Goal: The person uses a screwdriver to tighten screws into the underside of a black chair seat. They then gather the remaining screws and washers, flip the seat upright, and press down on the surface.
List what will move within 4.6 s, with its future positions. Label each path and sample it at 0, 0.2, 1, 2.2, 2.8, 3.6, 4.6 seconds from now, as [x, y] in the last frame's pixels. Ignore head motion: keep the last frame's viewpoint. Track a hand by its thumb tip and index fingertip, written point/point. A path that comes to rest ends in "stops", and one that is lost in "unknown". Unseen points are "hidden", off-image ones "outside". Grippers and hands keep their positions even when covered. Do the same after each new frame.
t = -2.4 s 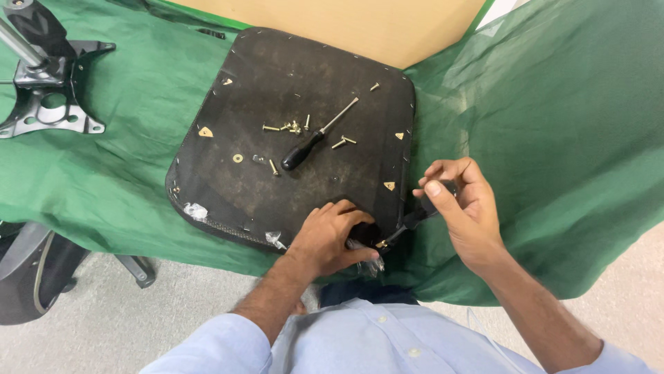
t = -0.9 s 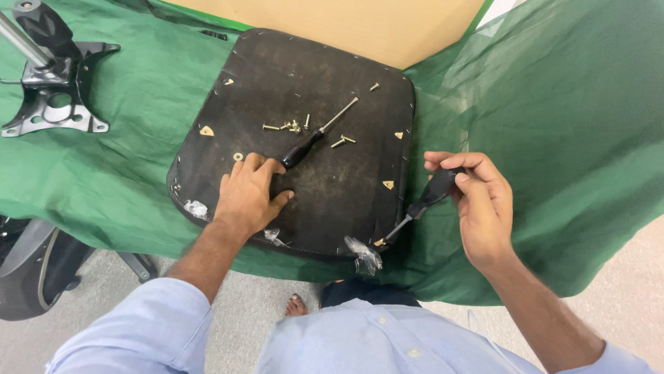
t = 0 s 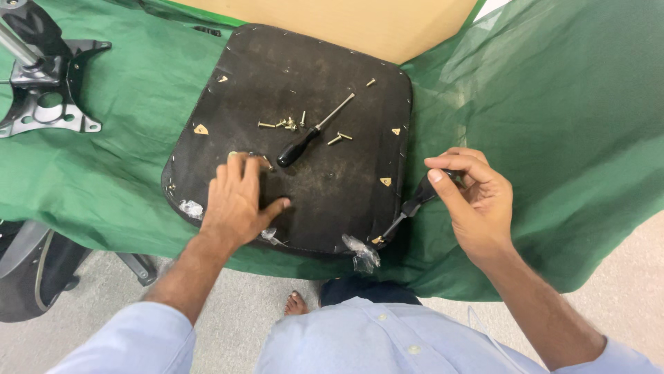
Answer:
left hand: [290, 207]/[264, 161] [284, 181]/[249, 134] [366, 261]/[364, 200] [327, 226]/[313, 255] [347, 228]/[348, 246] [342, 227]/[344, 247] [343, 229]/[351, 250]
right hand: [433, 178]/[431, 167] [435, 177]/[432, 168] [433, 182]/[437, 167] [427, 179]/[430, 167] [425, 185]/[435, 169] [419, 190]/[421, 166] [419, 189]/[421, 168]

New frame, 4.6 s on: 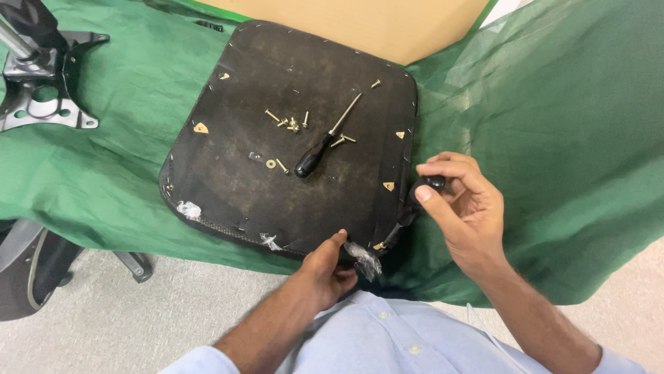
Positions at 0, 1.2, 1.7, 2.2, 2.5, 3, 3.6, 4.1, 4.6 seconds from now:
left hand: [342, 231]/[350, 252] [299, 272]/[321, 192] [324, 271]/[320, 192] [344, 270]/[345, 194] [343, 269]/[345, 192] [345, 272]/[342, 194] [352, 273]/[342, 191] stops
right hand: [422, 194]/[425, 173] [412, 201]/[414, 185] [423, 198]/[425, 182] [424, 196]/[426, 182] [432, 196]/[440, 165] [424, 203]/[426, 181] [432, 194]/[435, 176] [446, 189]/[440, 175] [442, 183]/[441, 170]

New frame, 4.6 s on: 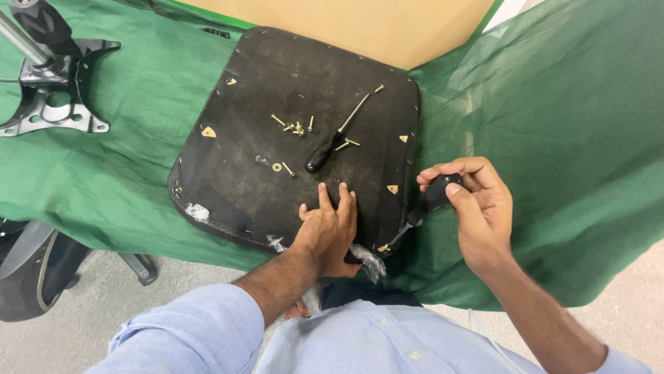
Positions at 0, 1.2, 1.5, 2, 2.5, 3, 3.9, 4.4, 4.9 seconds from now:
right hand: [447, 185]/[446, 173] [432, 190]/[433, 179] [433, 188]/[431, 174] [428, 188]/[432, 175] [431, 185]/[430, 171] [430, 186]/[436, 176] [434, 194]/[442, 179] [424, 196]/[436, 180] [438, 194]/[443, 174]

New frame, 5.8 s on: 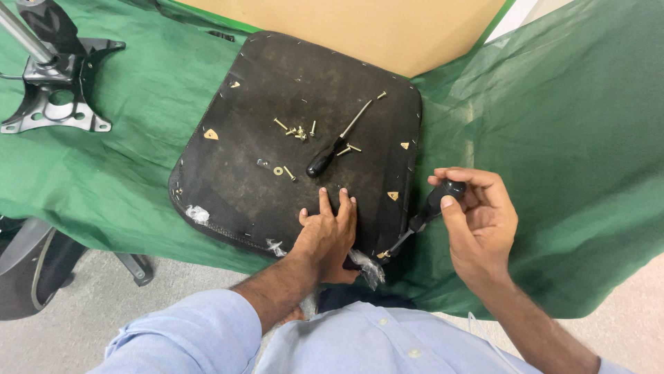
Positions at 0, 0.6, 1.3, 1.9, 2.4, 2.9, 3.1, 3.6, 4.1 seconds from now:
black-handled screwdriver: [424, 214] [422, 219] [427, 217] [433, 220] [433, 230] [432, 230] [427, 221] stops
right hand: [444, 200]/[452, 179] [425, 204]/[444, 188] [433, 203]/[455, 187] [459, 204]/[462, 190] [449, 202]/[461, 201] [464, 191]/[455, 210] [469, 187]/[439, 202] [463, 188]/[443, 200] [459, 189]/[443, 201]

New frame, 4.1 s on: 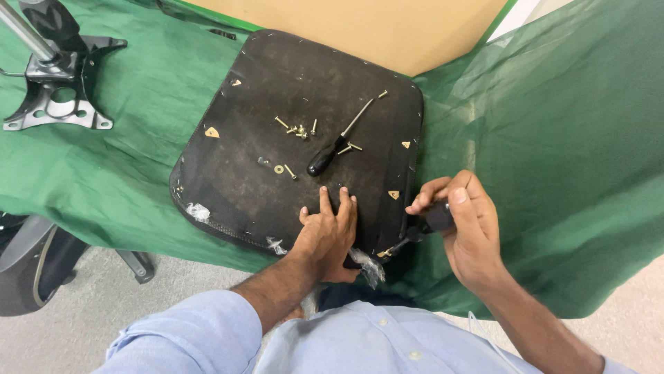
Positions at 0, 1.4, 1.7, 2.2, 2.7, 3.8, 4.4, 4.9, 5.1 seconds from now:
black-handled screwdriver: [425, 225] [420, 220] [423, 226] [428, 223] [428, 219] [431, 220] [427, 219] [423, 211] [428, 221]
right hand: [460, 188]/[443, 201] [453, 182]/[425, 198] [447, 184]/[438, 192] [470, 177]/[444, 195] [476, 175]/[437, 190] [482, 181]/[450, 183] [471, 184]/[448, 184] [456, 187]/[427, 176] [471, 186]/[443, 182]

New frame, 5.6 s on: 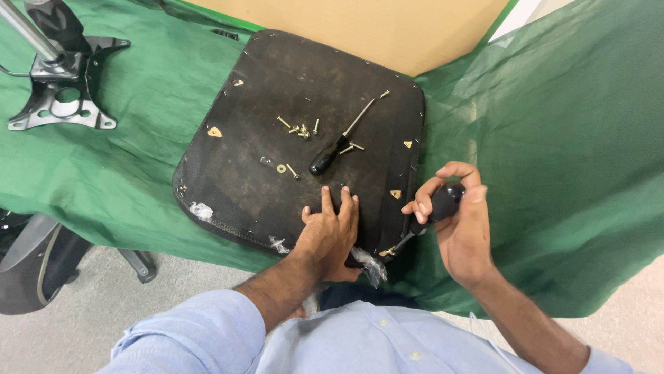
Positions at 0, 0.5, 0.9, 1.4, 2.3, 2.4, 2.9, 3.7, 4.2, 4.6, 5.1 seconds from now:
black-handled screwdriver: [427, 217] [426, 215] [421, 210] [418, 208] [423, 214] [423, 211] [427, 211] [427, 216] [432, 216] [438, 223] [441, 225]
left hand: [359, 277]/[350, 199] [358, 277]/[350, 198] [359, 277]/[349, 199] [361, 278]/[350, 198] [384, 265]/[370, 212] [384, 259]/[386, 234] [389, 259]/[390, 248] stops
right hand: [481, 185]/[439, 177] [469, 183]/[434, 173] [460, 179]/[415, 178] [432, 187]/[411, 170] [419, 198]/[436, 176] [419, 195]/[430, 172] [426, 199]/[440, 173] [418, 205]/[435, 180] [423, 207]/[449, 178] [459, 191]/[451, 202] [509, 167]/[452, 214]

